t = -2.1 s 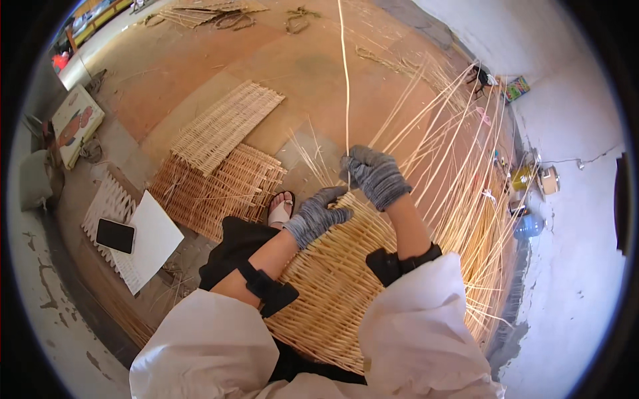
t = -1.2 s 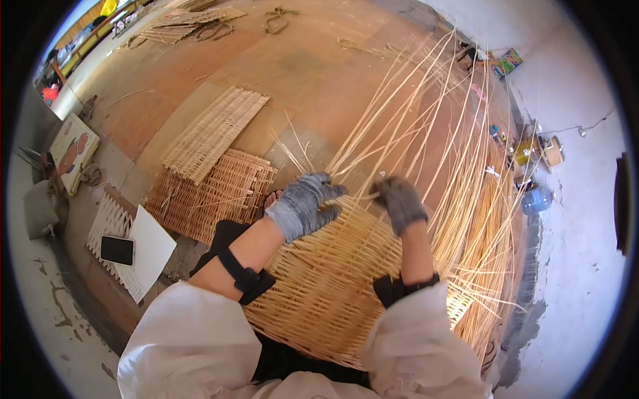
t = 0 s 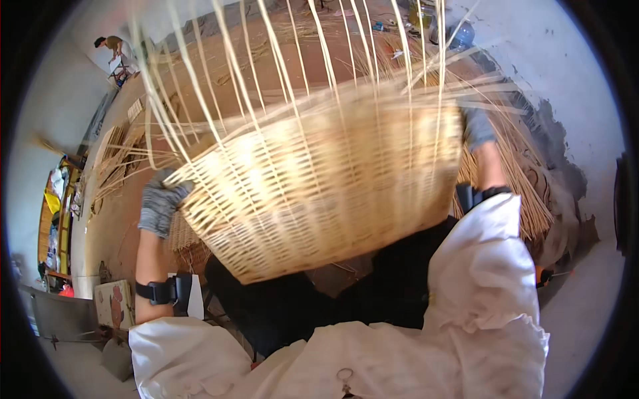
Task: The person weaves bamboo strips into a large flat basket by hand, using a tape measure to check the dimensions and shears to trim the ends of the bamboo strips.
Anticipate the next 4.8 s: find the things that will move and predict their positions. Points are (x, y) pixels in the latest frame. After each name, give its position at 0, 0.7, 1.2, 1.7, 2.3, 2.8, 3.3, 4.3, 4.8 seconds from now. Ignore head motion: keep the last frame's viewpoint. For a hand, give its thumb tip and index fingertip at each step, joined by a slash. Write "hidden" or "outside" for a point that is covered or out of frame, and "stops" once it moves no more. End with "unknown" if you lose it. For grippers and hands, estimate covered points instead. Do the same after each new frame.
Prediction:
woven wicker basket: (319, 190) (342, 123) (338, 147) (335, 200) (335, 201) (323, 213) (281, 215) (281, 213) (279, 224)
blue and white tape measure: hidden hidden hidden hidden hidden hidden (483, 256) (483, 256) (491, 242)
left hand: (190, 182)/(181, 173) (185, 205)/(177, 198) (187, 185)/(176, 175) (208, 192)/(198, 183) (224, 186)/(220, 178) (216, 189)/(208, 185) (186, 252)/(188, 236) (195, 217)/(196, 217) (193, 209)/(194, 212)
right hand: (460, 101)/(451, 101) (479, 18)/(479, 5) (477, 67)/(472, 71) (426, 120)/(436, 125) (375, 165)/(388, 159) (357, 314)/(346, 300) (478, 297)/(479, 297) (417, 314)/(417, 313) (474, 259)/(479, 255)

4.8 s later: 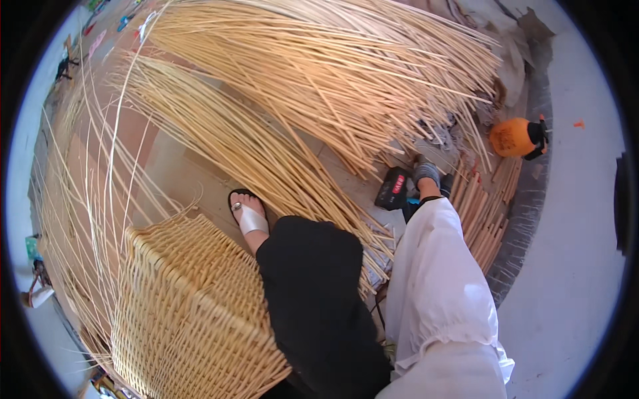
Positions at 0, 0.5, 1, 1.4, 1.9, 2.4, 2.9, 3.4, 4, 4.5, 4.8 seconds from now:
woven wicker basket: (190, 314) (206, 304) (181, 374) (178, 357) (159, 381) (159, 381) (181, 351) (178, 361) (183, 340) stops
blue and white tape measure: (413, 180) (389, 215) (263, 234) (255, 194) outside outside outside outside outside outside outside
left hand: (140, 384)/(144, 376) (153, 387)/(158, 383) (171, 390)/(172, 386) (175, 388)/(170, 388) outside (148, 381)/(146, 373) (122, 340)/(122, 333) (123, 349)/(124, 341) (126, 339)/(122, 332) (112, 316)/(115, 311) (112, 324)/(117, 316)
right hand: (411, 170)/(415, 157) (402, 204)/(377, 194) (232, 199)/(233, 196) (226, 167)/(225, 167) outside outside outside outside outside outside outside

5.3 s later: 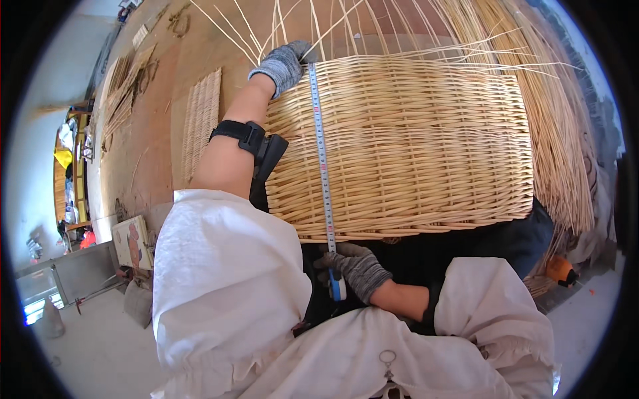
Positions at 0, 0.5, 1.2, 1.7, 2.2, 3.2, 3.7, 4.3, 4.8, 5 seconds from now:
woven wicker basket: (401, 148) (403, 148) (401, 147) (396, 144) (387, 146) (399, 142) (411, 143) (413, 137) stops
blue and white tape measure: (336, 286) (337, 286) (335, 285) (332, 283) (314, 289) (390, 247) (386, 256) (384, 256) (384, 263) (373, 270)
left hand: (296, 66)/(308, 60) (299, 67)/(308, 61) (299, 69)/(308, 60) (254, 83)/(259, 81) (266, 78)/(273, 73) (328, 55)/(320, 53) (346, 48)/(323, 51) (355, 56)/(328, 57) (340, 35)/(327, 47) (331, 40)/(323, 51)
right hand: (325, 258)/(320, 257) (325, 256)/(318, 254) (321, 255)/(317, 258) (313, 256)/(311, 262) (295, 262)/(295, 267) (387, 210)/(382, 218) (380, 220)/(369, 230) (378, 221)/(367, 230) (374, 229)/(366, 235) (362, 234)/(355, 245)

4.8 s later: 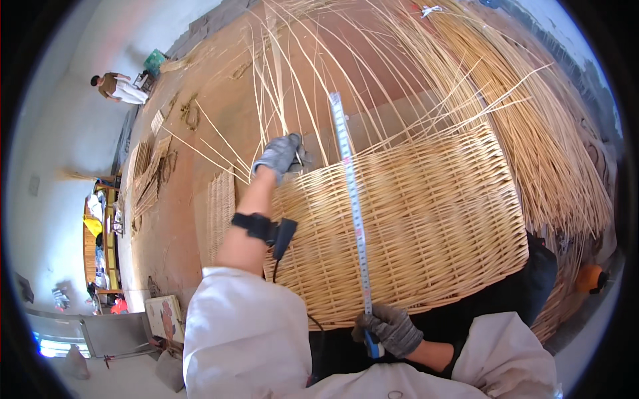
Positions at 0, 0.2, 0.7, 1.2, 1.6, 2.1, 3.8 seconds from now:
blue and white tape measure: (373, 344) (364, 351) (371, 357) (393, 346) (388, 356) (355, 360) (410, 339)
left hand: (313, 142)/(307, 152) (306, 150)/(304, 158) (311, 148)/(308, 156) (335, 133)/(320, 132) (296, 127)/(297, 131) (315, 159)/(314, 156) (380, 149)/(352, 144)
right hand: (361, 318)/(357, 322) (351, 323)/(348, 331) (363, 329)/(359, 335) (389, 319)/(383, 325) (373, 333)/(371, 337) (347, 334)/(342, 341) (409, 312)/(398, 315)

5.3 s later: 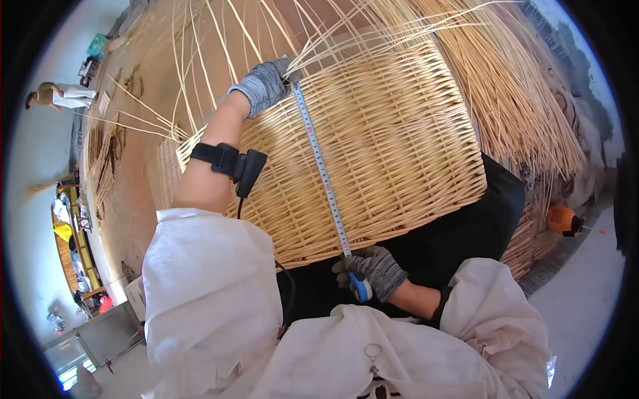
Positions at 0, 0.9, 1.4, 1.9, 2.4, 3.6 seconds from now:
woven wicker basket: (344, 158) (353, 132) (358, 133) (364, 133) (377, 132) (381, 135)
blue and white tape measure: (359, 287) (404, 266) (424, 263) (453, 269) (443, 265) (425, 267)
left hand: (287, 87)/(289, 68) (275, 37)/(273, 36) (353, 46)/(326, 46) (390, 28)/(375, 28) (380, 27)/(362, 34) (386, 28)/(366, 39)
right hand: (347, 258)/(341, 259) (403, 232)/(395, 237) (423, 232)/(416, 233) (444, 235)/(440, 240) (437, 231)/(430, 234) (422, 230)/(415, 228)

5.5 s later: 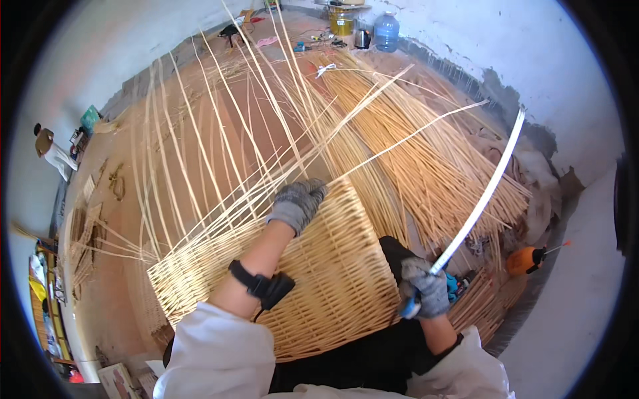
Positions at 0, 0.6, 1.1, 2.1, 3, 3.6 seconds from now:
woven wicker basket: (285, 274) (265, 283) (264, 282) (269, 291) (273, 290) (265, 272)
blue and white tape measure: (410, 306) (361, 233) (446, 197) (378, 216) (387, 240) (405, 240)
left hand: (326, 185)/(320, 183) (323, 205)/(322, 200) (322, 198)/(319, 195) (317, 188)/(311, 192) (353, 209)/(319, 191) (220, 217)/(183, 192)
right hand: (408, 267)/(405, 259) (342, 191)/(344, 191) (418, 164)/(423, 166) (339, 191)/(330, 189) (369, 203)/(368, 203) (390, 198)/(381, 196)

